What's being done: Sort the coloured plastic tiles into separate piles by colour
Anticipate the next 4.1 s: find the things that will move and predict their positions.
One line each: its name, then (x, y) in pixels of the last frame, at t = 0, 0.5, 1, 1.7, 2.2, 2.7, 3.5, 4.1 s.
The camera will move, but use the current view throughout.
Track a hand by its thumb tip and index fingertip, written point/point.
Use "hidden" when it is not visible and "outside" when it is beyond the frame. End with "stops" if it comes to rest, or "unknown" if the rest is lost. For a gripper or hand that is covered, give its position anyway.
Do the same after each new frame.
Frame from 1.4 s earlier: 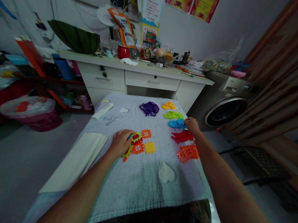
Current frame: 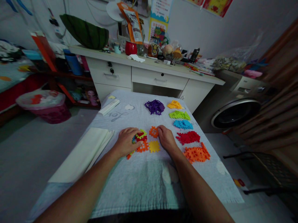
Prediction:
orange window tile: (154, 132) (154, 133) (155, 132) (180, 105) (184, 121) (202, 148) hidden hidden
right hand: (158, 129)/(156, 131) (156, 138)/(155, 129) (156, 137)/(156, 130) (181, 108)/(181, 107) (186, 124)/(185, 120) (207, 153)/(202, 145) (177, 152)/(174, 145) (156, 151)/(153, 142)

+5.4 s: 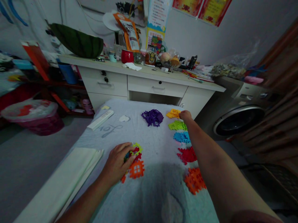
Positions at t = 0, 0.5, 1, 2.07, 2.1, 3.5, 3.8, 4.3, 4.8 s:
lime green frame tile: (136, 149) (136, 149) (137, 147) (181, 123) (181, 123) hidden hidden hidden hidden
orange window tile: (137, 169) (137, 169) (137, 169) (137, 169) (137, 169) (145, 159) (152, 159) (165, 164) (214, 180)
left hand: (134, 156)/(136, 150) (134, 175)/(134, 148) (134, 178)/(135, 147) (139, 167)/(139, 152) (139, 167)/(139, 152) (135, 166)/(136, 150) (135, 166)/(137, 150) (136, 167)/(136, 152) (136, 167)/(135, 156)
right hand: (177, 114)/(178, 114) (179, 115)/(178, 113) (145, 156)/(139, 146) (185, 125)/(184, 123) (186, 125)/(185, 123) (151, 154)/(147, 155) (154, 152)/(153, 146) (164, 164)/(160, 152) (214, 179)/(206, 163)

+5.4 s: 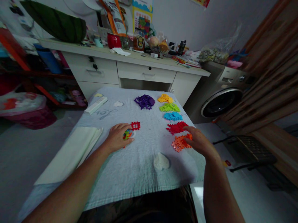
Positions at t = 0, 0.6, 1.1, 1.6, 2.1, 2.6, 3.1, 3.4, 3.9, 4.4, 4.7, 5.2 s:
red window tile: (136, 126) (136, 126) (141, 130) (147, 128) (178, 124) hidden hidden hidden hidden hidden hidden hidden
blue plastic tile: hidden (124, 130) (124, 130) (124, 130) (124, 130) (124, 130) (128, 125) (138, 123) (139, 129) (165, 113) (171, 113) hidden
orange triangle tile: hidden hidden (124, 143) (130, 137) (131, 137) (131, 137) (132, 137) (128, 136) stops
left hand: (132, 139)/(132, 130) (131, 140)/(133, 129) (128, 142)/(126, 129) (128, 140)/(131, 129) (129, 139)/(132, 129) (130, 139)/(133, 122) (131, 139)/(133, 121) (130, 138)/(133, 127) (130, 138)/(130, 128) stops
right hand: (186, 138)/(181, 129) (138, 132)/(136, 128) (145, 126)/(143, 126) (148, 132)/(145, 125) (179, 128)/(174, 121) (148, 135)/(143, 127) (139, 129)/(138, 123) (149, 125)/(146, 123) (148, 134)/(143, 126) (169, 116)/(168, 110) (175, 116)/(174, 111) (137, 135)/(133, 126)

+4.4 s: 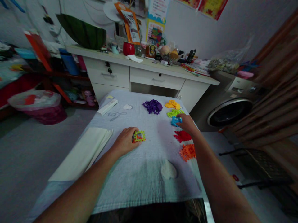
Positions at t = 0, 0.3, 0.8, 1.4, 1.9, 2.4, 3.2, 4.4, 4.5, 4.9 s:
lime green frame tile: (139, 136) (139, 136) (139, 136) (145, 132) (147, 132) (173, 113) hidden hidden hidden hidden
orange triangle tile: (136, 139) (136, 139) (137, 140) (138, 138) (138, 137) (138, 136) (138, 136) (175, 136) (184, 138) (191, 146)
right hand: (178, 123)/(176, 117) (183, 123)/(182, 118) (146, 140)/(142, 130) (148, 130)/(147, 133) (147, 137)/(148, 128) (176, 115)/(175, 110) (159, 123)/(157, 119) (179, 139)/(176, 134) (189, 141)/(186, 139) (197, 147)/(194, 146)

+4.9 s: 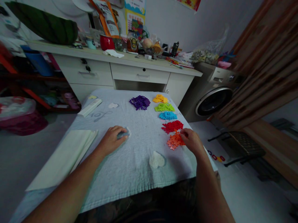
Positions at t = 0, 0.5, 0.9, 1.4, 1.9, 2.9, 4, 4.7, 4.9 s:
pile of orange tiles: (176, 141) (176, 141) (178, 140) (178, 139) (176, 138) (135, 125) stops
pile of red tiles: (172, 126) (172, 126) (172, 126) (172, 126) (172, 126) (172, 126) (170, 126) (157, 126) (149, 119)
left hand: (127, 136)/(127, 133) (127, 137)/(127, 134) (137, 152)/(138, 140) (174, 160)/(175, 136) (175, 148)/(174, 130) (127, 128)/(127, 116) (134, 129)/(129, 119) (137, 137)/(134, 126) (137, 135)/(132, 127)
right hand: (182, 135)/(180, 135) (188, 132)/(187, 130) (187, 130)/(188, 128) (184, 131)/(184, 129) (178, 133)/(177, 132) (149, 126)/(149, 119) (170, 121)/(177, 117) (155, 131)/(156, 121) (145, 124)/(147, 114)

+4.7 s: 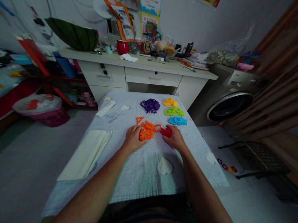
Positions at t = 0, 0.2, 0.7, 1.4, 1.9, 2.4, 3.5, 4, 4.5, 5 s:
pile of orange tiles: (147, 131) (145, 130) (140, 126) (140, 130) (147, 131) stops
pile of red tiles: (166, 132) (158, 124) (149, 119) (137, 122) (142, 119) stops
pile of blue tiles: (177, 121) (177, 121) (177, 121) (177, 121) (177, 121) (173, 121) (162, 124) (155, 120) (146, 127) (149, 129)
left hand: (147, 140)/(144, 130) (146, 139)/(143, 130) (139, 132)/(137, 119) (139, 131)/(137, 120) (135, 127)/(133, 121) (140, 132)/(139, 122) (139, 132)/(138, 125) (140, 132)/(137, 122) (144, 136)/(142, 122) (139, 132)/(137, 125)
right hand: (164, 136)/(165, 126) (155, 129)/(157, 119) (150, 120)/(150, 120) (144, 129)/(143, 122) (164, 120)/(163, 121) (170, 124)/(177, 117) (164, 129)/(163, 122) (154, 122)/(154, 115) (151, 124)/(148, 122) (168, 112)/(173, 107)

